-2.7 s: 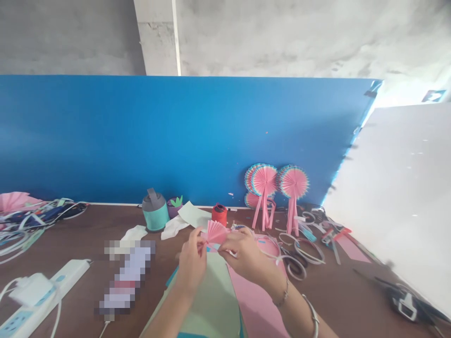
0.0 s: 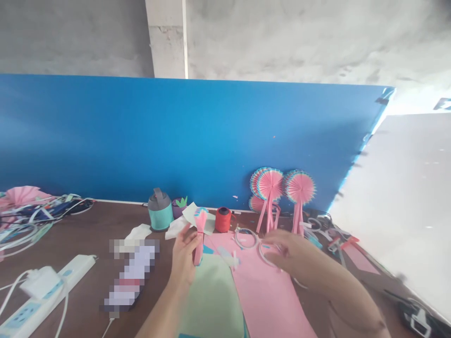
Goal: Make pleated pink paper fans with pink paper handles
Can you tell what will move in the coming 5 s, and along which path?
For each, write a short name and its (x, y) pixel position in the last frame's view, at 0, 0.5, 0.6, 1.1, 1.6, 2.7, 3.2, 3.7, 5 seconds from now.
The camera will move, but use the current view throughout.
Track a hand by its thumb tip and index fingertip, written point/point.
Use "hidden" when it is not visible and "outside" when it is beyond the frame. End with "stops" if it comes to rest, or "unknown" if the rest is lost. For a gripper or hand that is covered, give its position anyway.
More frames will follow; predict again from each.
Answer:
pleated pink paper fan with blue edges: (200, 235) (209, 241) (209, 241) (221, 243) (244, 275) (210, 232) (225, 244) (241, 271) (219, 238)
left hand: (202, 235)/(191, 224) (212, 241)/(200, 229) (211, 240)/(198, 230) (214, 253)/(218, 231) (226, 267)/(237, 242) (202, 240)/(194, 224) (207, 252)/(219, 229) (221, 264)/(234, 240) (211, 246)/(200, 224)
right hand: (270, 242)/(264, 238) (227, 249)/(225, 252) (231, 249)/(234, 258) (237, 249)/(240, 264) (240, 241)/(238, 248) (228, 256)/(223, 266) (240, 249)/(244, 261) (239, 242)/(240, 252) (233, 257)/(238, 270)

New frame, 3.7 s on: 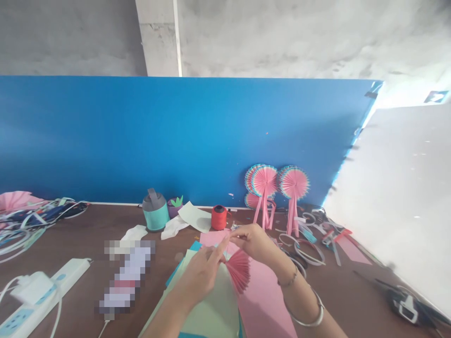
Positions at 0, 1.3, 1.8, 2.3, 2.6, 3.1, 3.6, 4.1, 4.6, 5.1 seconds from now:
pleated pink paper fan with blue edges: (235, 268) (214, 236) (223, 249) (234, 264) (236, 270) (200, 236) (201, 234) (201, 235) (199, 237) (210, 233)
left hand: (215, 262)/(227, 237) (205, 244)/(195, 223) (212, 254)/(217, 228) (215, 258)/(222, 232) (217, 263)/(225, 235) (201, 238)/(189, 231) (202, 237)/(188, 227) (201, 238)/(189, 228) (200, 239)/(188, 230) (201, 242)/(194, 226)
right hand: (233, 239)/(234, 249) (228, 254)/(232, 267) (233, 250)/(238, 262) (236, 244)/(242, 253) (236, 241)/(239, 249) (225, 247)/(235, 254) (232, 244)/(237, 253) (235, 244)/(238, 251) (233, 247)/(238, 256) (226, 251)/(229, 263)

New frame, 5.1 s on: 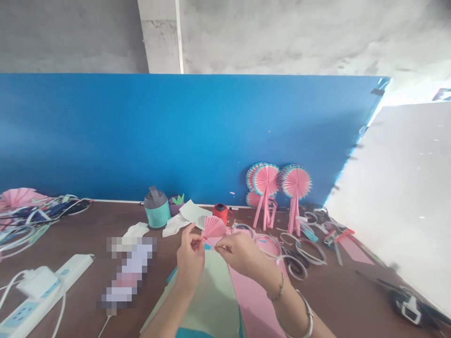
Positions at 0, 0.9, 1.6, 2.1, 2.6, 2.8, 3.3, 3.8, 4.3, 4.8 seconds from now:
pleated pink paper fan with blue edges: (211, 231) (228, 251) (209, 235) (204, 235) (199, 234) (204, 235) (211, 250) (219, 262) (222, 278) (226, 272)
left hand: (202, 239)/(195, 224) (209, 253)/(226, 234) (211, 238)/(207, 227) (207, 237)/(205, 234) (200, 239)/(202, 231) (205, 240)/(204, 233) (210, 247)/(215, 244) (214, 248)/(213, 253) (222, 256)/(223, 262) (220, 252)/(220, 248)
right hand: (227, 249)/(230, 261) (229, 239)/(226, 248) (228, 244)/(227, 249) (227, 236)/(226, 243) (226, 229)/(224, 230) (210, 250)/(213, 244) (225, 242)/(216, 242) (232, 248)/(222, 251) (228, 265)/(222, 266) (230, 260)/(230, 264)

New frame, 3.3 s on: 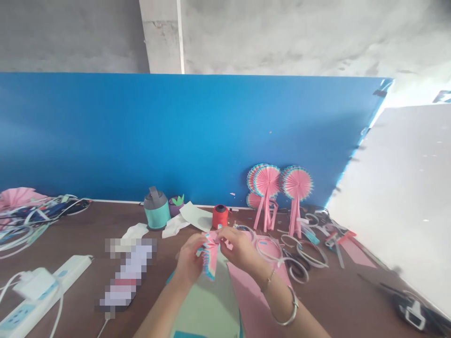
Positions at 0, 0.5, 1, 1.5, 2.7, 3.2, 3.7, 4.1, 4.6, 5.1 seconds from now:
pleated pink paper fan with blue edges: (211, 253) (219, 264) (222, 281) (226, 275) (224, 288) (226, 295) (228, 285) (229, 291) (233, 288) (233, 284)
left hand: (211, 249)/(215, 246) (214, 250)/(213, 256) (222, 259)/(223, 265) (220, 254)/(220, 251) (226, 259)/(227, 264) (226, 261)/(231, 261) (225, 272)/(223, 272) (221, 279)/(225, 278) (218, 269)/(226, 270) (223, 265)/(225, 270)
right hand: (225, 244)/(216, 244) (233, 251)/(222, 253) (228, 268)/(222, 269) (230, 262)/(230, 266) (223, 264)/(227, 272) (225, 270)/(226, 279) (230, 269)/(230, 272) (228, 280)/(229, 280) (234, 272)/(225, 274) (234, 269)/(227, 271)

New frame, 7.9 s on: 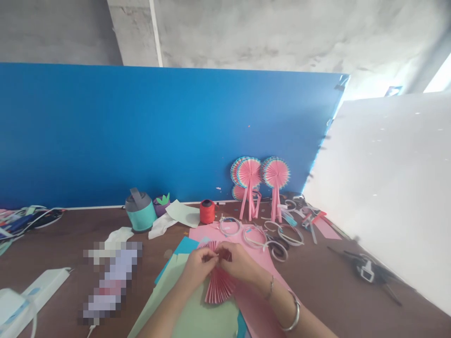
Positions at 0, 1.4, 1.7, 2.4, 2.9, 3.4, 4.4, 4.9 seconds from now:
black-handled scissors: (273, 245) (273, 245) (273, 245) (273, 245) (273, 245) (273, 245) (273, 222) (248, 227)
left hand: (219, 258)/(217, 263) (217, 265)/(208, 272) (218, 268)/(210, 274) (217, 269)/(212, 270) (208, 274)/(208, 272) (218, 265)/(220, 269) (213, 257)/(217, 263) (217, 262)/(218, 270)
right hand: (221, 262)/(215, 259) (221, 273)/(221, 277) (219, 264)/(225, 268) (224, 265)/(227, 269) (234, 268)/(231, 273) (237, 243)/(226, 238) (282, 228)/(279, 222) (253, 233)/(245, 220)

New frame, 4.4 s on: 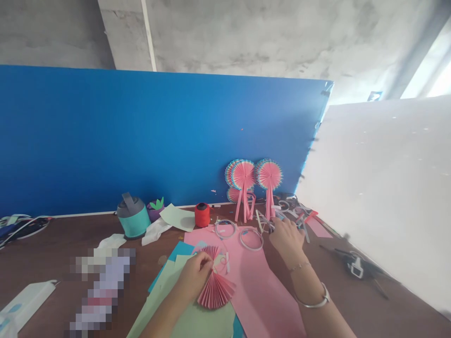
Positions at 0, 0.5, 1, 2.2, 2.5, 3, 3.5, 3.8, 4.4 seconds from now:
pleated pink paper fan with blue edges: (214, 278) (213, 276) (209, 273) (205, 266) (203, 262) (204, 263) (207, 249) (203, 248) (202, 241)
black-handled scissors: (268, 223) (243, 229) (238, 262) (237, 263) (236, 262) (233, 264) (236, 252) (235, 262) (224, 260)
left hand: (209, 261)/(213, 267) (213, 266)/(214, 274) (207, 255)/(206, 263) (201, 250)/(205, 254) (172, 238)/(158, 231) (196, 260)/(212, 257) (196, 251)/(200, 256) (196, 249)/(199, 253) (197, 247)/(199, 252)
right hand: (277, 229)/(274, 223) (248, 235)/(240, 222) (255, 270)/(239, 272) (250, 270)/(232, 267) (250, 268)/(232, 266) (247, 272)/(233, 272) (240, 260)/(229, 257) (240, 271)/(230, 268) (226, 269)/(227, 273)

